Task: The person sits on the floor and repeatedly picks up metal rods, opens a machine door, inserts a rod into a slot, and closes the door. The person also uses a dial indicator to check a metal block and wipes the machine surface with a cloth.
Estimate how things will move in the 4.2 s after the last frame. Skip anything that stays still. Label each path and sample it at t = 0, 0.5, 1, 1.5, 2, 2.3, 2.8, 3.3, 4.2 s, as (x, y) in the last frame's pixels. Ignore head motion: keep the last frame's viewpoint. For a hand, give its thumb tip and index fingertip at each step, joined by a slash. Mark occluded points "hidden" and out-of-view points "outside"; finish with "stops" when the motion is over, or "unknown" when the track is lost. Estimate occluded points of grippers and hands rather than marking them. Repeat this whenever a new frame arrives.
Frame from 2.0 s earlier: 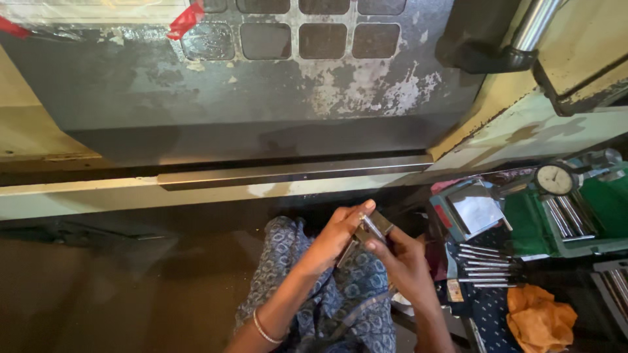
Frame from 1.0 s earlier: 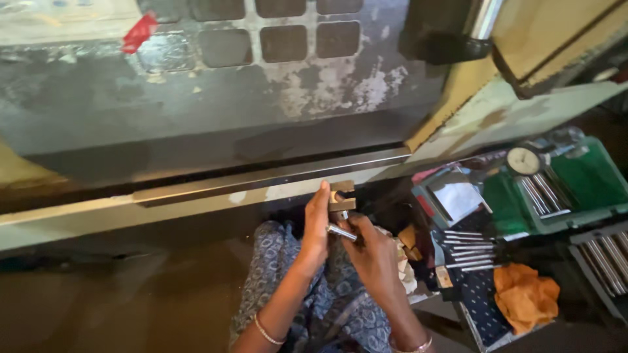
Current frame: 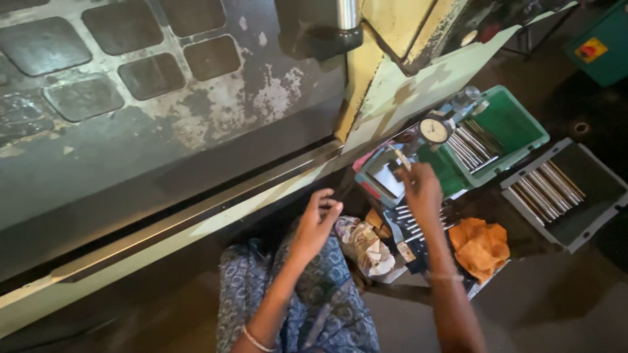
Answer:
slotted metal gauge block: (368, 184) (408, 165) (402, 172) (396, 169) (396, 169) (396, 169) (396, 169) (404, 163) (413, 194)
polished steel rod: (405, 163) (409, 160) (409, 170) (470, 145) (482, 165) stops
polished steel rod: (433, 233) (433, 233) (433, 233) (433, 233) (433, 233) (428, 237) (405, 216) (347, 212) (344, 219)
left hand: (340, 206)/(331, 192) (341, 221)/(339, 212) (342, 224)/(341, 216) (345, 227)/(345, 221) (366, 233)/(366, 227) (367, 235)/(368, 231) (372, 240)/(364, 217) (353, 223)/(355, 223) (351, 230)/(353, 228)
right hand: (399, 171)/(406, 171) (406, 164)/(410, 156) (399, 172)/(405, 156) (457, 140)/(468, 140) (456, 158)/(459, 163) (431, 203)/(444, 212) (402, 207)/(402, 200) (407, 163)/(406, 153) (417, 188)/(417, 181)

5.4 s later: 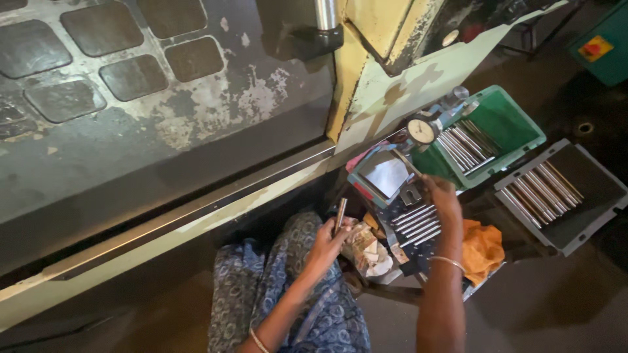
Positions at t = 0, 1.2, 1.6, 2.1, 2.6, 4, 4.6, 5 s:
polished steel rod: (339, 217) (334, 217) (332, 216) (331, 216) (330, 215) (351, 198) (366, 142) (269, 62)
left hand: (350, 228)/(351, 226) (346, 228)/(349, 224) (344, 228)/(347, 224) (342, 228)/(345, 224) (342, 228)/(345, 224) (342, 206)/(347, 185) (233, 82)/(225, 66) (217, 58)/(185, 18)
right hand: (424, 173)/(421, 181) (385, 182)/(389, 178) (389, 173)/(393, 170) (392, 168)/(396, 164) (392, 166)/(398, 161) (344, 212)/(343, 199) (382, 129)/(373, 109) (267, 58)/(263, 31)

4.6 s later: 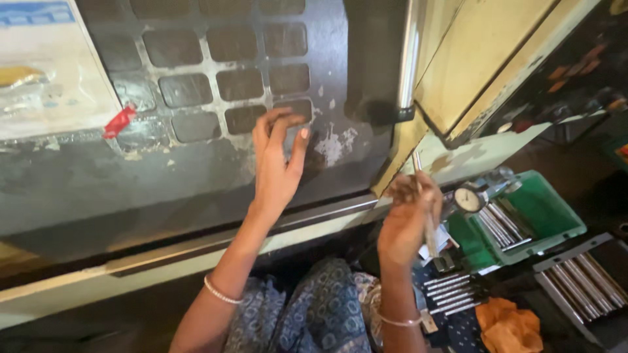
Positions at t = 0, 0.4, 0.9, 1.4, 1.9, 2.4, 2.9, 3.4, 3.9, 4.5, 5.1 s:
polished steel rod: (425, 203) (343, 126) (319, 137) (320, 136) (320, 134) (321, 134) (322, 133) (321, 133) (323, 133) (337, 131) (338, 132)
left hand: (307, 135)/(302, 122) (291, 113)/(277, 81) (292, 133)/(274, 98) (291, 134)/(275, 99) (291, 132)/(275, 97) (292, 132)/(276, 97) stops
right hand: (428, 194)/(420, 176) (331, 119)/(335, 99) (312, 133)/(305, 113) (312, 132)/(306, 112) (310, 128)/(307, 110) (312, 129)/(307, 110) (313, 128)/(308, 109) (314, 129)/(309, 110) (316, 128)/(311, 110) (327, 122)/(328, 112) (329, 122)/(330, 112)

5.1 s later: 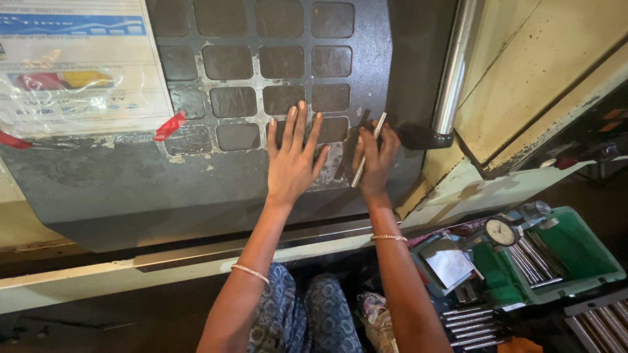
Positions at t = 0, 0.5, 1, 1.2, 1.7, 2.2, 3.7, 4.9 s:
right hand: (361, 139)/(362, 129) (359, 141)/(358, 131) (364, 140)/(366, 131) (370, 147)/(369, 137) (365, 148)/(364, 137) (348, 142)/(350, 127) stops

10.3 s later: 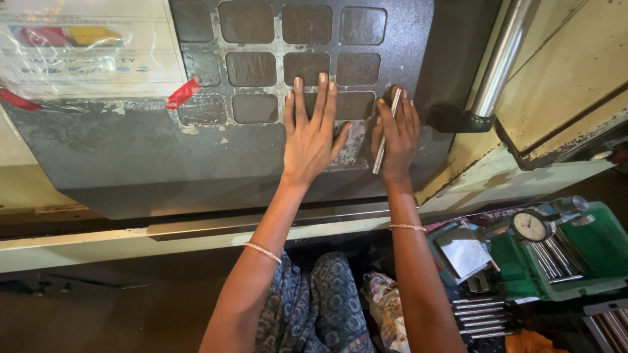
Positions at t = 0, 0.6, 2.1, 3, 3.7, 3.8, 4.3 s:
polished steel rod: (387, 131) (386, 131) (384, 133) (459, 233) (445, 246) stops
left hand: (349, 123)/(332, 83) (348, 123)/(333, 86) (348, 125)/(339, 88) (502, 72)/(477, 65) (493, 79)/(472, 73) (493, 78)/(472, 74) (489, 79)/(468, 70)
right hand: (382, 117)/(381, 100) (383, 118)/(382, 100) (379, 119)/(379, 102) (467, 218)/(452, 216) (453, 231)/(440, 231) stops

